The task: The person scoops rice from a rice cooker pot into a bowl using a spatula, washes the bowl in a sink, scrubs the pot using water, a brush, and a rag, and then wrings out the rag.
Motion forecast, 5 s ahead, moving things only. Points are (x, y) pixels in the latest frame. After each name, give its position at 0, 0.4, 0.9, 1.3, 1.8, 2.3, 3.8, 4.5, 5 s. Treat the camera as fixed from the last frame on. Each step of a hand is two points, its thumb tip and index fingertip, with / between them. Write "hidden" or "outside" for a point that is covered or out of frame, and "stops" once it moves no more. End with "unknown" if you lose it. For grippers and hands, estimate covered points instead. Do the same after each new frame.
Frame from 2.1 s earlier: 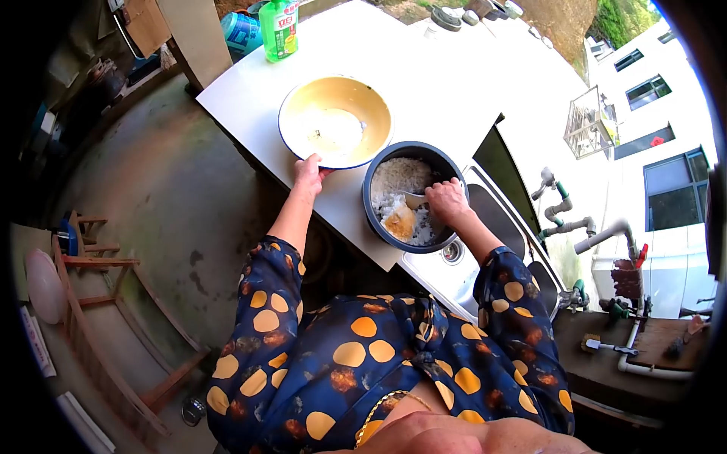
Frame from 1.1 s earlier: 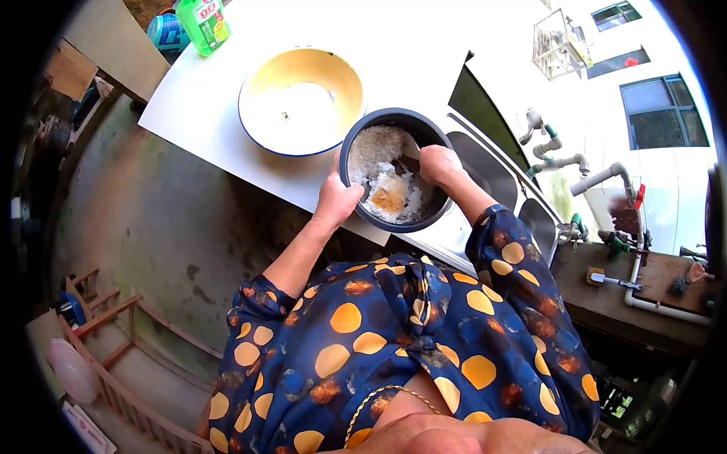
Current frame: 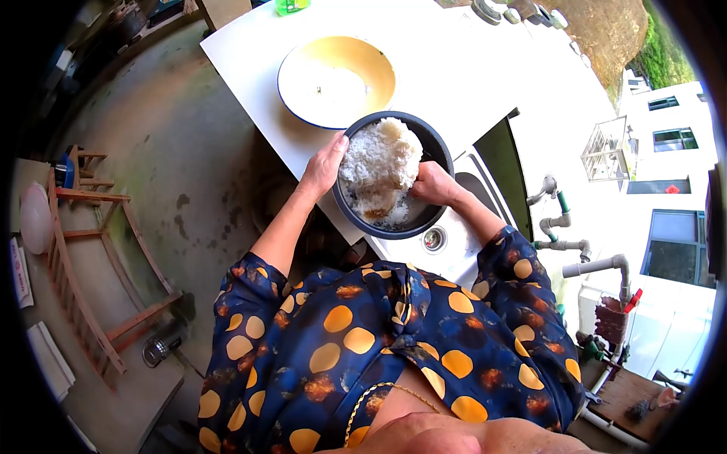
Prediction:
black rice cooker pot: (393, 175) (385, 183) (422, 203) (413, 209) (403, 207) (401, 206) (384, 170) stops
white rice spatula: hidden hidden (381, 98) (423, 85) (411, 213) (408, 212) (398, 105) (397, 101) (379, 101)
cooked white rice: (381, 159) (361, 106) (339, 84) (342, 99) (342, 99) (342, 99) (360, 82) (340, 103) (340, 103)
left hand: (341, 137)/(350, 132) (328, 144)/(336, 138) (379, 184)/(375, 167) (371, 202)/(370, 174) (368, 207)/(359, 168) (362, 212)/(355, 173) (348, 93)/(353, 68) (315, 97)/(310, 87) (322, 141)/(327, 140)
right hand: (407, 183)/(402, 178) (414, 136)/(425, 146) (392, 102)/(399, 107) (449, 101)/(454, 104) (430, 228)/(429, 228) (426, 223)/(426, 221) (413, 112)/(423, 126) (426, 113)/(424, 118) (407, 109)/(409, 112)

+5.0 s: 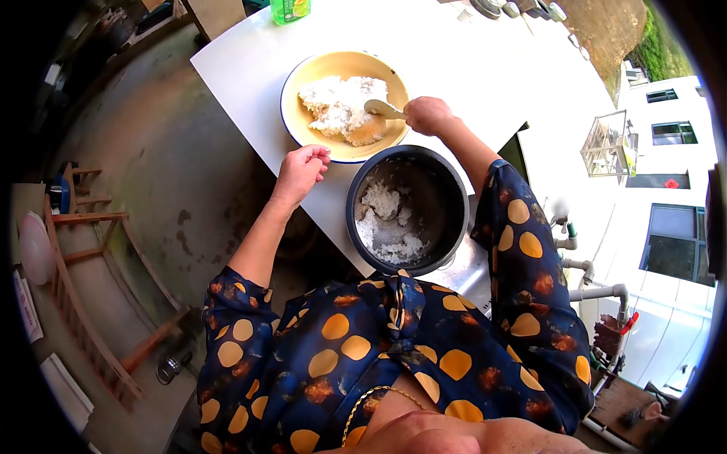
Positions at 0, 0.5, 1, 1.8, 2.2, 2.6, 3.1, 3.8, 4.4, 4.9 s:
black rice cooker pot: (407, 210) (407, 210) (387, 219) (397, 223) (399, 217) (404, 223) (418, 228) (416, 220) (406, 216) (407, 213)
white rice spatula: (385, 109) (368, 113) (394, 167) (365, 228) (353, 207) (349, 208) (362, 217) (366, 205) (396, 175) (382, 197)
left hand: (324, 156)/(329, 154) (344, 169)/(335, 167) (338, 225)/(331, 232) (331, 226)/(335, 224) (330, 213)/(331, 184) (335, 212)/(330, 177) (350, 200)/(347, 163) (351, 204)/(342, 175) (346, 204)/(338, 174) (350, 205)/(339, 184)
right hand: (415, 119)/(416, 121) (406, 125)/(412, 130) (410, 192)/(412, 189) (387, 230)/(389, 231) (376, 218)/(361, 211) (377, 211)/(376, 211) (382, 216)/(387, 216) (384, 220)/(374, 211) (418, 197)/(406, 183) (403, 206)/(398, 204)

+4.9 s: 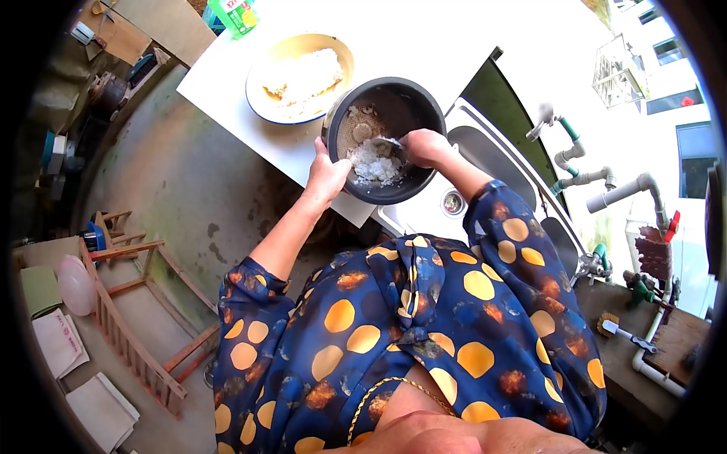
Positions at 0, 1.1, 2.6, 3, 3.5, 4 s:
black rice cooker pot: (385, 141) (352, 92) (313, 8) (325, 24) (325, 22) (323, 18)
white rice spatula: (386, 145) (375, 94) (329, 59) (362, 103) (333, 72) (340, 76)
left hand: (348, 159)/(333, 142) (325, 157)/(313, 135) (269, 77)/(235, 53) (283, 85)/(256, 60) (285, 85)/(259, 60) (282, 79)/(249, 56)
right hand: (410, 150)/(405, 149) (382, 103)/(385, 107) (349, 30)/(340, 26) (374, 82)/(360, 79) (352, 63)/(347, 66) (358, 63)/(351, 59)

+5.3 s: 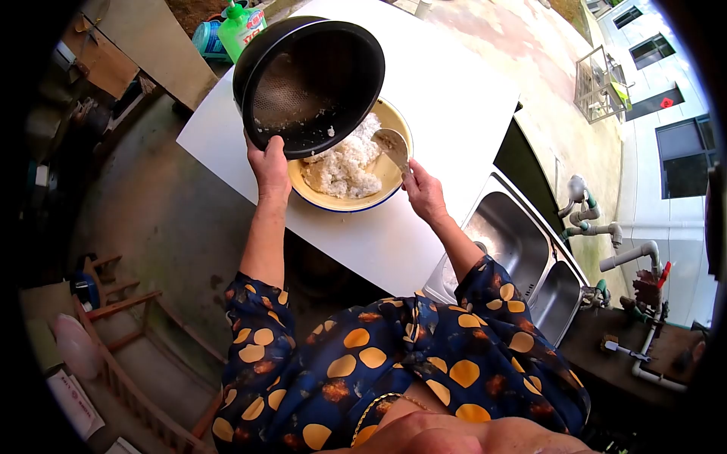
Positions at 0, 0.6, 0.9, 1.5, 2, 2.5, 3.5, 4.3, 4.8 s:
black rice cooker pot: (309, 87) (301, 79) (290, 87) (403, 138) (453, 217) (427, 203) (431, 209) stops
white rice spatula: (394, 150) (379, 148) (387, 159) (388, 147) (430, 228) (430, 228) (418, 231) (411, 210) (410, 213)
long-handled dish brush: (622, 350) (622, 350) (622, 350) (622, 350) (622, 350) (622, 350) (622, 350) (603, 296) (447, 213)
metal faucet lever: hidden hidden hidden (551, 171) (519, 130) (519, 146) stops
left hand: (279, 142)/(264, 118) (271, 131)/(244, 108) (264, 138)/(250, 118) (356, 176)/(360, 168) (416, 235)/(417, 235) (400, 216)/(401, 218) (437, 208)/(437, 209) (422, 220)/(421, 214) (413, 223)/(411, 229)
right hand: (405, 175)/(406, 161) (402, 164)/(394, 151) (404, 180)/(399, 175) (436, 193)/(439, 167) (506, 131)/(527, 122) (533, 147)/(524, 138) (543, 295)/(543, 293) (610, 322)/(615, 311) (448, 229)/(446, 227)

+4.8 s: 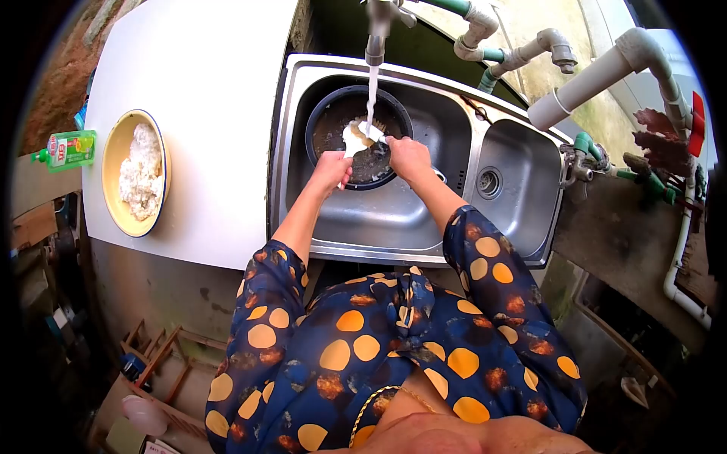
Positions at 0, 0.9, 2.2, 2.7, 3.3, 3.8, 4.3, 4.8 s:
white rice spatula: (354, 141) (356, 133) (353, 138) (357, 144) (348, 148) (276, 101) (228, 126) (228, 126)
long-handled dish brush: (378, 135) (365, 149) (389, 130) (392, 134) (373, 138) (379, 161) (379, 170) (380, 132)
metal faucet lever: (400, 14) (400, 14) (400, 14) (400, 14) (400, 14) (400, 14) (400, 14) (366, 26)
left hand: (350, 162)/(350, 171) (349, 159)/(350, 166) (338, 155)/(334, 150) (345, 161)/(336, 159) (343, 160)/(334, 160) (279, 123)/(279, 130) (317, 46)/(315, 14) (365, 61)/(372, 32)
right hand: (394, 149)/(392, 146) (391, 160)/(382, 155) (404, 143)/(399, 140) (403, 148)/(400, 143) (394, 154)/(389, 148) (389, 177)/(393, 185) (383, 185)/(386, 191) (387, 132)/(382, 136)

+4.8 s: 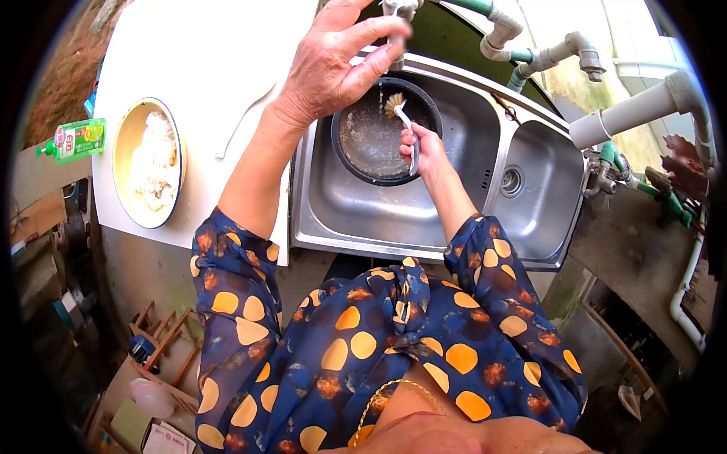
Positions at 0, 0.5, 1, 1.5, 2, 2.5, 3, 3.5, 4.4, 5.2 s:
black rice cooker pot: (386, 132) (378, 128) (380, 128) (382, 144) (396, 154) (400, 153) (402, 149) (405, 150) (403, 156) (401, 157)
long-handled dish brush: (406, 123) (379, 154) (388, 119) (360, 151) (376, 164) (387, 146) (389, 151) (388, 158) (384, 159) (385, 170)
left hand: (397, 54)/(406, 23) (341, 141)/(333, 121) (342, 106)/(332, 84) (335, 135)/(331, 143) (356, 151)/(354, 124) (362, 168)/(351, 140) (362, 155)/(363, 130) (367, 130)/(371, 105) (370, 141)/(373, 122) (368, 158)/(366, 140)
right hand: (413, 122)/(408, 126) (394, 159)/(394, 157) (393, 122)/(388, 116) (376, 159)/(368, 159) (392, 170)/(381, 164) (401, 158)/(393, 147) (405, 164)/(393, 155) (401, 168)/(391, 161) (399, 163)/(389, 159) (397, 180)/(391, 178)

